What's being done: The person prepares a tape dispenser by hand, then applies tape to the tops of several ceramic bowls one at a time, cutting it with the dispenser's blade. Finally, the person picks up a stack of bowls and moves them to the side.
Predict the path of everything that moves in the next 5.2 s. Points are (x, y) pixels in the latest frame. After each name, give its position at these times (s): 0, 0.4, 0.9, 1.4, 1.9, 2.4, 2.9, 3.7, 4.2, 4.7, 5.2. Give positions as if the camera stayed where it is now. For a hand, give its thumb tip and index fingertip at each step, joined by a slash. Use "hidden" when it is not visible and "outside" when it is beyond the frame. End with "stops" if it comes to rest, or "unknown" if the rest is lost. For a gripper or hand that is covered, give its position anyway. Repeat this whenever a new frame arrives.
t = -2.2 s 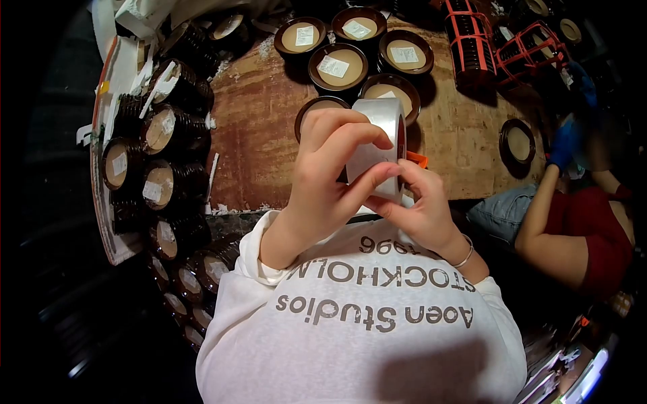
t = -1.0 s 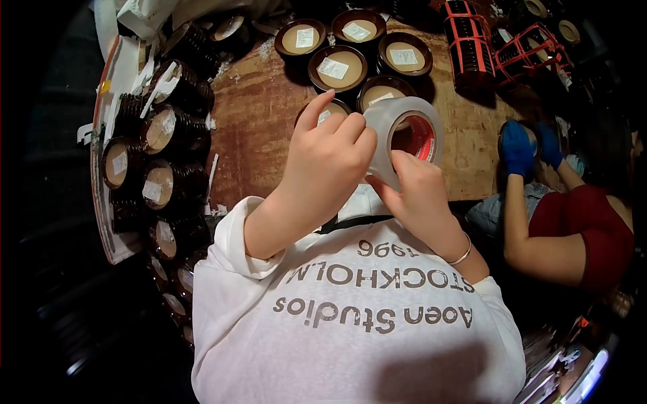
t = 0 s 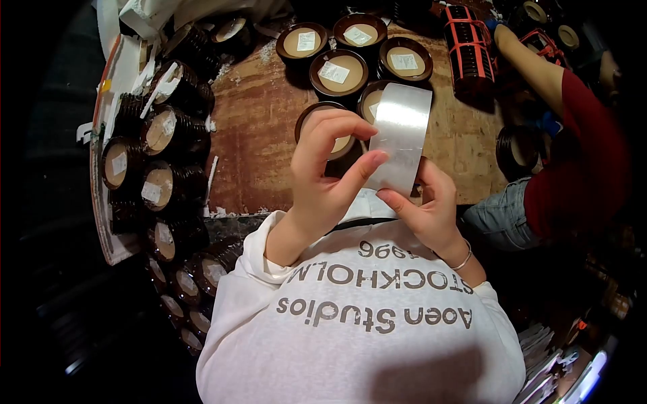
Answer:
clear packing tape roll: (400, 137) (404, 135) (407, 134) (404, 142) (405, 139) (402, 139) (393, 139) (403, 136) (401, 144) (408, 146) (394, 160)
left hand: (383, 155)/(370, 130) (383, 159)/(377, 139) (353, 146)/(359, 129) (363, 143)/(364, 136) (361, 142)/(365, 134) (359, 141)/(358, 138) (373, 156)/(362, 148) (387, 153)/(395, 136) (383, 160)/(393, 150) (364, 150)/(377, 138) (366, 167)/(372, 160)
right hand: (378, 195)/(391, 172) (379, 193)/(393, 164) (379, 180)/(402, 169) (380, 181)/(400, 174) (379, 177)/(400, 170) (376, 177)/(398, 170) (369, 182)/(396, 174) (374, 194)/(404, 183) (372, 200)/(402, 190) (377, 192)/(401, 177) (388, 213)/(395, 188)

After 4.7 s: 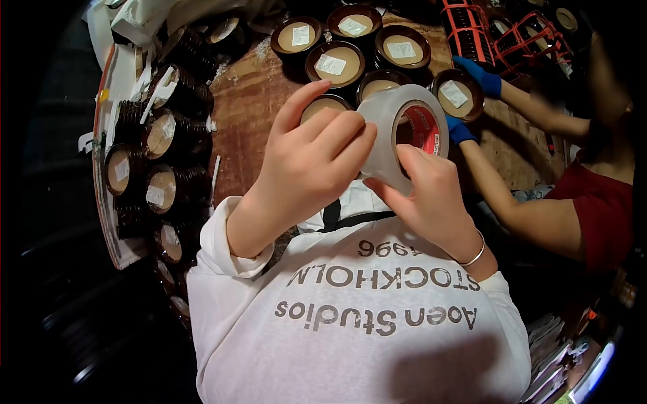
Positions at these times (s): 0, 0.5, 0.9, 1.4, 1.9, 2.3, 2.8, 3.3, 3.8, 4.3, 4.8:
clear packing tape roll: (402, 135) (387, 151) (376, 153) (379, 140) (386, 134) (394, 130) (400, 129) (401, 121) (397, 127) (401, 123) (404, 129)
left hand: (355, 142)/(368, 128) (357, 160)/(361, 152) (376, 181)/(353, 129) (374, 177)/(364, 125) (376, 176)/(374, 148) (379, 163)/(381, 141) (373, 167)/(383, 155) (358, 137)/(371, 118) (359, 146)/(366, 136) (361, 138)/(368, 123) (364, 136)/(367, 128)
right hand: (373, 184)/(398, 168) (384, 206)/(391, 180) (382, 207)/(383, 178) (374, 206)/(389, 177) (369, 203)/(391, 179) (368, 195)/(390, 168) (370, 192)/(388, 157) (379, 168)/(397, 151) (383, 171)/(397, 152) (377, 172)/(395, 151) (379, 172)/(399, 157)

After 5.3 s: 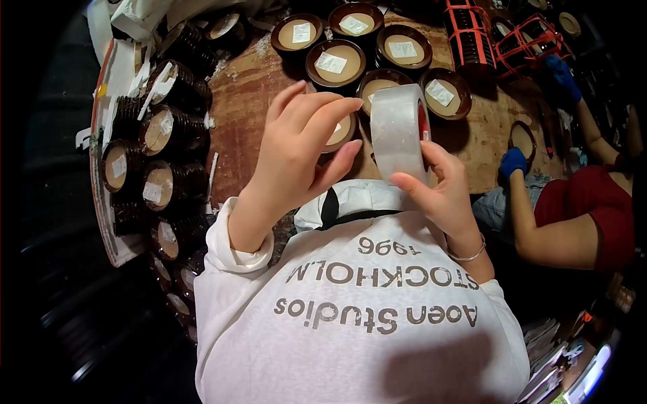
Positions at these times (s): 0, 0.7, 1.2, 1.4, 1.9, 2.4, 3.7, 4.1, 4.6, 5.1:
clear packing tape roll: (399, 133) (401, 125) (401, 125) (400, 125) (403, 125) (404, 126) (381, 141) (388, 134) (385, 127) (359, 161)
left hand: (344, 140)/(358, 104) (372, 138)/(362, 133) (377, 139)/(371, 119) (381, 132)/(375, 121) (383, 133)/(373, 116) (382, 133)/(375, 125) (378, 182)/(373, 177) (367, 152)/(368, 134) (352, 150)/(369, 142) (348, 126)/(344, 120)
right hand: (392, 177)/(403, 158) (381, 177)/(404, 154) (376, 171)/(398, 153) (373, 173)/(396, 155) (376, 173)/(400, 157) (376, 173)/(398, 155) (381, 188)/(392, 169) (377, 170)/(392, 156) (372, 152)/(390, 145) (359, 190)/(354, 166)

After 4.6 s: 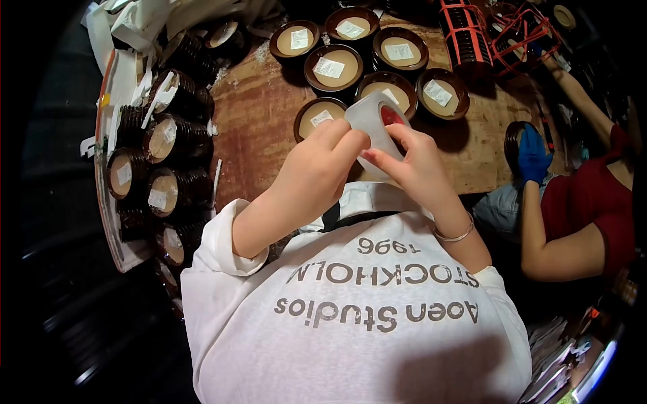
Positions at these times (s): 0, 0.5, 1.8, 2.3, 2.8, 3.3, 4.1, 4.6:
clear packing tape roll: (378, 129) (354, 164) (360, 119) (329, 137) (322, 116) (354, 124) (341, 117) (384, 137)
orange and blue tape dispenser: hidden (411, 159) (406, 156) (400, 159) (433, 147) (458, 154) (405, 152) (424, 159)
left hand: (347, 153)/(362, 145) (342, 130)/(336, 125) (298, 119)/(287, 109) (245, 106)/(235, 96) (246, 88)/(240, 80) (294, 81)/(289, 71) (308, 76)/(294, 49) (358, 116)/(332, 74)
right hand: (366, 154)/(386, 147) (355, 192)/(350, 169) (413, 147)/(419, 130) (400, 178)/(409, 163) (465, 152)/(425, 149) (483, 151)/(430, 145) (423, 176)/(419, 129) (437, 169)/(416, 133)

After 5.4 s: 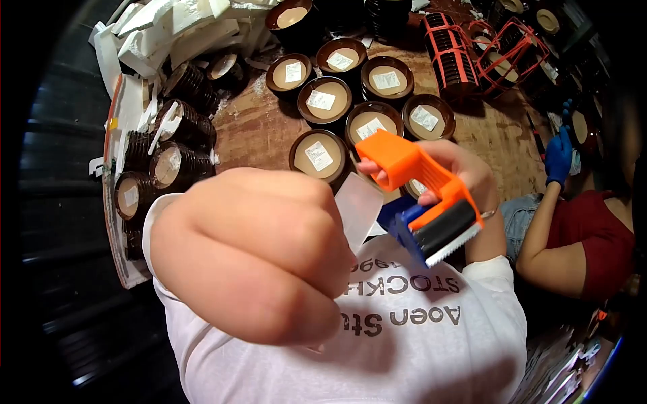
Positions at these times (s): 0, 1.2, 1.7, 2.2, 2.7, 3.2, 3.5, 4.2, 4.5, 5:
clear packing tape roll: (357, 207) (311, 205) (357, 166) (320, 196) (322, 157) hidden hidden hidden hidden hidden
orange and blue tape dispenser: (420, 200) (347, 247) (353, 245) (360, 191) (340, 189) (370, 201) (296, 137) (269, 113) (278, 114) (315, 116)
left hand: (317, 340)/(326, 324) (310, 332)/(273, 292) (258, 323)/(255, 247) (307, 62)/(308, 46) (256, 97)/(243, 98) (176, 125)/(180, 127) (219, 153)/(222, 156) (299, 163)/(298, 161) (298, 165)/(295, 161) (285, 163)/(296, 165)
right hand: (428, 206)/(383, 170) (358, 275)/(334, 221) (315, 228)/(316, 176) (381, 224)/(347, 190) (350, 220)/(340, 184) (379, 219)/(373, 205) (286, 147)/(317, 130) (251, 125)/(285, 97) (260, 121)/(292, 96) (299, 118)/(331, 98)

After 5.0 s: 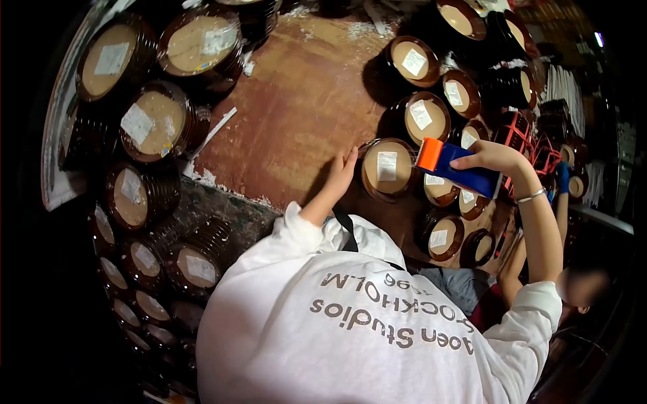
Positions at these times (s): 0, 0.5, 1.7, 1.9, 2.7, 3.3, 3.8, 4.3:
clear packing tape roll: hidden (459, 203) (407, 261) (404, 250) (403, 252) (402, 253) (402, 246) hidden
orange and blue tape dispenser: (455, 167) (454, 183) (399, 237) (397, 228) (418, 274) (395, 230) (399, 223) (415, 249)
left hand: (356, 150)/(352, 151) (367, 192)/(381, 178) (360, 187)/(376, 178) (360, 188)/(375, 178) (360, 189)/(374, 179) (360, 190)/(376, 179) (372, 207)/(379, 188) (380, 206)/(393, 194)
right hand: (455, 166)/(470, 159) (452, 183)/(455, 185) (400, 232)/(399, 231) (395, 222)/(396, 225) (419, 279)/(414, 281) (391, 222)/(392, 222) (395, 214)/(394, 219) (418, 245)/(410, 254)

